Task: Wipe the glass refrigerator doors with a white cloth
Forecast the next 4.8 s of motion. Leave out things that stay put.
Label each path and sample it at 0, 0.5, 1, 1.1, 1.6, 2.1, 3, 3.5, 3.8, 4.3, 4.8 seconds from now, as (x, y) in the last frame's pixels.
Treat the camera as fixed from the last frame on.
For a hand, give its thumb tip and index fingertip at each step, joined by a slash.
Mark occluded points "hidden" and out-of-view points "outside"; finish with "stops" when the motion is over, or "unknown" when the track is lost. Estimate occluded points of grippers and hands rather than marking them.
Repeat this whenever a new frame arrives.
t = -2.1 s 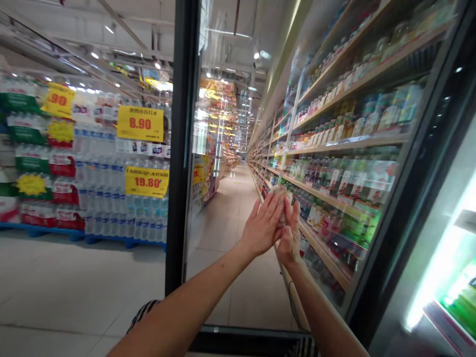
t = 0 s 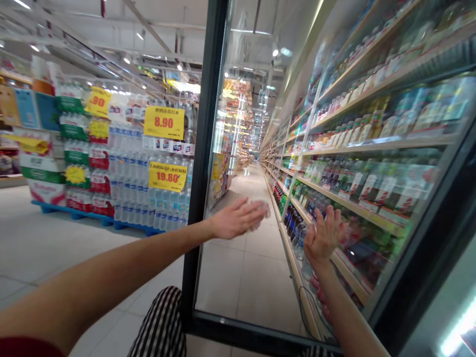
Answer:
white cloth: (259, 213) (275, 231) (280, 185) (283, 191) (282, 221) (277, 191) (254, 192) (262, 180) (280, 207) (287, 172) (296, 197)
left hand: (248, 225)/(263, 220) (266, 234)/(282, 235) (270, 207)/(286, 199) (272, 209)/(288, 202) (270, 227)/(286, 224) (265, 212)/(281, 204) (246, 202)/(262, 195) (257, 196)/(272, 186) (268, 209)/(286, 206) (283, 196)/(297, 183) (286, 210)/(303, 203)

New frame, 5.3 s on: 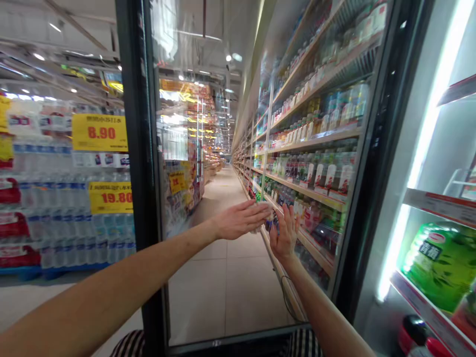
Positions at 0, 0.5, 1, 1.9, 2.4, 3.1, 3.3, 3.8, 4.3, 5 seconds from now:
white cloth: (262, 215) (247, 179) (272, 184) (306, 208) (326, 204) (266, 197) (316, 190) (298, 176) (228, 174) (184, 140)
left hand: (253, 221)/(269, 217) (247, 196)/(247, 167) (231, 207)/(229, 183) (234, 214)/(236, 192) unknown
right hand: (274, 226)/(277, 210) (252, 206)/(254, 184) (268, 200)/(267, 188) (298, 223)/(300, 208) (304, 211)/(313, 197) (268, 214)/(263, 200) (299, 198)/(307, 183) (282, 192)/(290, 176) (229, 195)/(221, 178) (183, 171)/(170, 150)

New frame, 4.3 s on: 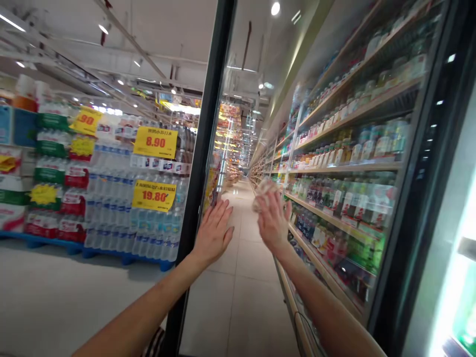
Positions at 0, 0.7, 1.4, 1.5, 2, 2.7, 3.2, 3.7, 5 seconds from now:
white cloth: (266, 194) (237, 163) (295, 159) (277, 170) (332, 187) (328, 192) (289, 182) (293, 167) (240, 158)
left hand: (230, 227)/(234, 208) (207, 211)/(206, 190) (231, 193)/(234, 173) (241, 194)/(245, 174) (255, 196)/(257, 177) unknown
right hand: (264, 213)/(260, 197) (231, 187)/(225, 170) (282, 175)/(284, 158) (274, 187)/(270, 170) (327, 203)/(325, 188) (327, 208)/(325, 193) (291, 198)/(284, 184) (286, 184)/(283, 168) (238, 175)/(231, 160)

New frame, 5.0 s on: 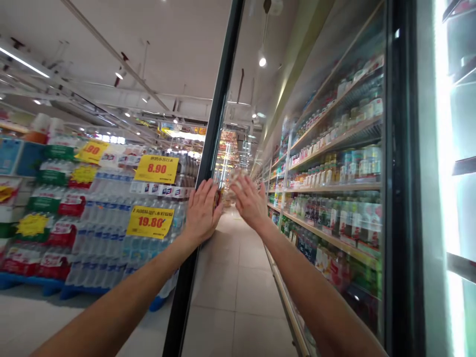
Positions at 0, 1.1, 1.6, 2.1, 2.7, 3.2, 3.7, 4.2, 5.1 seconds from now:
white cloth: (237, 185) (319, 218) (339, 232) (316, 263) (372, 282) (342, 278) (293, 295) (265, 298) (220, 309)
left hand: (221, 204)/(218, 185) (271, 242)/(275, 224) (276, 248)/(278, 229) (276, 259)/(281, 241) (277, 278)/(283, 260) (277, 285)/(284, 268) (267, 300)/(277, 283) (234, 313)/(243, 293) (204, 325)/(215, 297)
right hand: (235, 201)/(229, 188) (311, 234)/(310, 220) (327, 250)/(329, 234) (318, 277)/(314, 260) (356, 291)/(365, 277) (328, 296)/(331, 279) (296, 315)/(293, 295) (267, 318)/(258, 300) (222, 322)/(212, 312)

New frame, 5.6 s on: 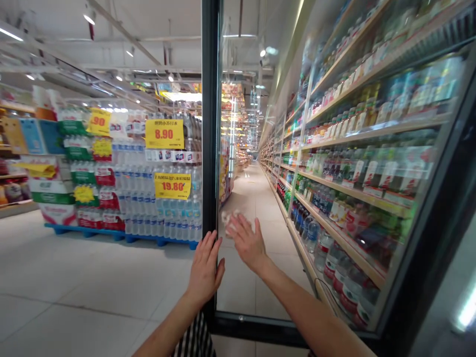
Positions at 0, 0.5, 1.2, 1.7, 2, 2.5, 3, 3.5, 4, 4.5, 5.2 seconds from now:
white cloth: (233, 222) (236, 205) (270, 197) (283, 217) (264, 198) (249, 175) (264, 196) (276, 209) (262, 178) (265, 181) (282, 165)
left hand: (220, 258)/(223, 239) (229, 246)/(231, 227) (257, 231)/(258, 211) (283, 223)/(290, 208) (261, 209)/(272, 197) (259, 196)/(261, 180) (264, 211)/(274, 200) (270, 221)/(283, 209) (267, 199)/(275, 185) (270, 203)/(278, 190) (287, 190)/(295, 176)
right hand: (236, 243)/(226, 233) (240, 228)/(232, 215) (270, 217)/(268, 201) (311, 211)/(318, 195) (311, 213)/(313, 199) (310, 214)/(312, 198) (310, 214)/(313, 198) (310, 214)/(312, 198) (310, 214)/(313, 198) (311, 213)/(313, 199) (325, 213)/(333, 196)

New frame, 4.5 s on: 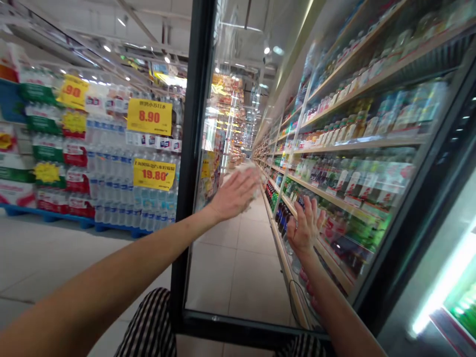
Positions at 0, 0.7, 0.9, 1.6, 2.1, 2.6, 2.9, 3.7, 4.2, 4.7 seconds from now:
white cloth: (248, 180) (268, 166) (286, 212) (294, 197) (302, 212) (300, 179) (297, 197) (240, 149) (232, 141) (270, 168)
left hand: (250, 204)/(261, 191) (270, 192)/(280, 178) (278, 220)/(294, 215) (286, 211)/(301, 203) (297, 221)/(312, 215) (294, 201)/(308, 191) (287, 209)/(302, 202) (240, 171)/(250, 158) (240, 161)/(247, 143) (265, 186)/(267, 153)
right hand: (292, 219)/(295, 204) (305, 220)/(315, 203) (308, 223)/(316, 206) (318, 227)/(328, 211) (318, 225)/(327, 208) (318, 226)/(327, 210) (317, 226)/(326, 210) (317, 225)/(327, 209) (316, 224)/(327, 209) (263, 183)/(266, 162)

